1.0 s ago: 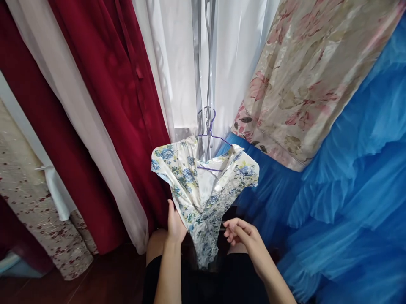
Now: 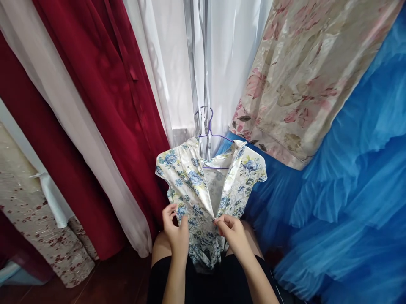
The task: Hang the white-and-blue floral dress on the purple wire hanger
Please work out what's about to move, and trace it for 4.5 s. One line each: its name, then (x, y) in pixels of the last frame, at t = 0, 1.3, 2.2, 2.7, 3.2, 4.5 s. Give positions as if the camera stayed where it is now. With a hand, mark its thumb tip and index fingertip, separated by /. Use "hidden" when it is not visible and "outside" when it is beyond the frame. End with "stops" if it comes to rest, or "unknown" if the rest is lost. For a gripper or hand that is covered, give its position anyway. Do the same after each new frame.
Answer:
white-and-blue floral dress: (204, 203) (209, 197) (207, 194) (208, 195) (209, 191) (215, 199)
left hand: (183, 214)/(177, 206) (221, 228)/(220, 229) (214, 230)/(214, 230) (215, 232)/(214, 233) (220, 222)/(221, 224) (169, 194)/(170, 193)
right hand: (215, 218)/(220, 230) (224, 227)/(222, 234) (216, 226)/(215, 233) (217, 193)/(214, 198) (219, 150)/(214, 153) (228, 195)/(224, 197)

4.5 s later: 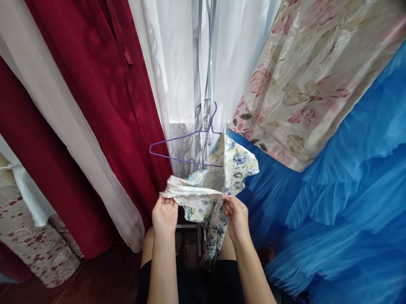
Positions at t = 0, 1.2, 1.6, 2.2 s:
white-and-blue floral dress: (213, 198) (219, 260) (232, 253) (195, 199)
left hand: (164, 193)/(165, 191) (215, 232)/(232, 250) (182, 227)/(183, 231) (157, 151)/(158, 161)
right hand: (227, 195)/(223, 198) (258, 290)/(230, 285) (307, 299)/(273, 259) (222, 164)/(221, 165)

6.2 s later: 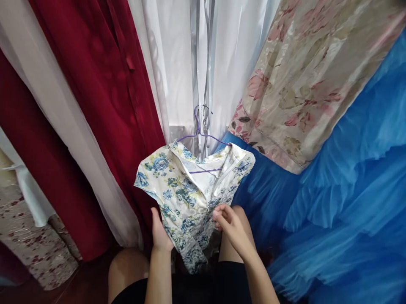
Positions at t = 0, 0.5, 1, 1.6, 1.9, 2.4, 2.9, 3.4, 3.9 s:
white-and-blue floral dress: (192, 203) (192, 203) (192, 206) (197, 193) (196, 192) (199, 192) (195, 195) (193, 193) (202, 201)
left hand: (154, 206)/(178, 197) (180, 218)/(178, 203) (172, 207)/(164, 203) (202, 218)/(203, 220) (204, 217)/(205, 221) (208, 218)/(208, 223) (208, 219)/(210, 223) (214, 231)/(215, 232) (200, 176)/(201, 164)
right hand: (213, 213)/(213, 215) (207, 211)/(208, 217) (211, 219)/(211, 225) (203, 217)/(204, 226) (206, 214)/(208, 227) (207, 213)/(211, 222) (211, 212)/(214, 222) (211, 157)/(217, 164) (210, 160)/(212, 168)

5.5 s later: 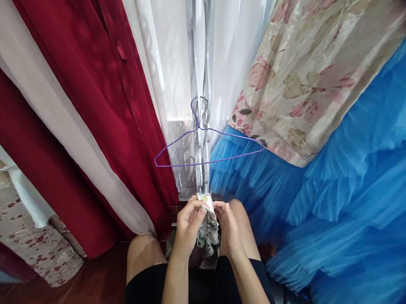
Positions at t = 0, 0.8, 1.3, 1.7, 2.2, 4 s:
white-and-blue floral dress: (208, 230) (225, 250) (188, 208) (182, 195) (179, 197) (192, 201)
purple wire hanger: (206, 145) (206, 145) (206, 145) (206, 145) (196, 143) (194, 134)
left hand: (204, 207)/(207, 209) (193, 254)/(189, 248) (158, 173)/(159, 171) (157, 160)/(156, 158) (162, 139)/(163, 136) (132, 149)/(150, 145)
right hand: (226, 205)/(211, 207) (255, 232)/(249, 223) (218, 167)/(212, 154) (219, 164)/(214, 165) (220, 178)/(213, 166) (252, 155)/(237, 156)

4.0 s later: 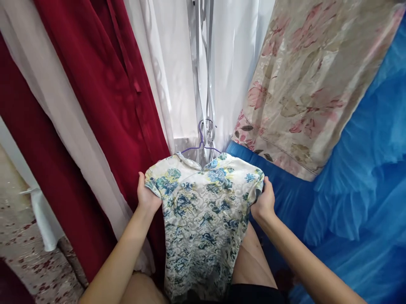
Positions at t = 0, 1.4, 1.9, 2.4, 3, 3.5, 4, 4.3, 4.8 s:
white-and-blue floral dress: (203, 220) (223, 209) hidden hidden (211, 211) (215, 217) (216, 207) (213, 205) (215, 209)
purple wire hanger: (203, 154) hidden hidden (215, 167) stops
right hand: (259, 171)/(245, 172) (213, 300)/(210, 251) (242, 273)/(233, 263) (238, 229)/(235, 224) (223, 232)/(225, 241) (235, 234)/(237, 248) (220, 237)/(222, 247) (216, 239)/(219, 247) (220, 239)/(222, 253)

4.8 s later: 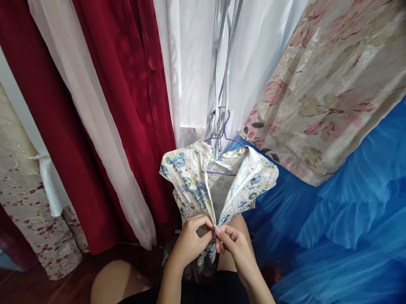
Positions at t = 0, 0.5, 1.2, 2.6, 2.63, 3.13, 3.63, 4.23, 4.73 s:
white-and-blue floral dress: (214, 198) (211, 200) (220, 202) (224, 194) (223, 194) (237, 209) (225, 236) (244, 259) (237, 247)
left hand: (213, 229)/(213, 234) (216, 234)/(218, 238) (217, 174)/(226, 162) (176, 190)/(178, 185) (176, 193)/(178, 188) (204, 202)/(205, 202) (215, 213)/(214, 194) (245, 274)/(242, 263) (179, 218)/(178, 220)
right hand: (216, 227)/(216, 239) (220, 194)/(226, 213) (231, 158)/(233, 168) (245, 211)/(247, 223) (247, 211)/(248, 222) (261, 224)/(265, 230) (221, 229)/(217, 208) (263, 243)/(255, 234) (264, 212)/(259, 203)

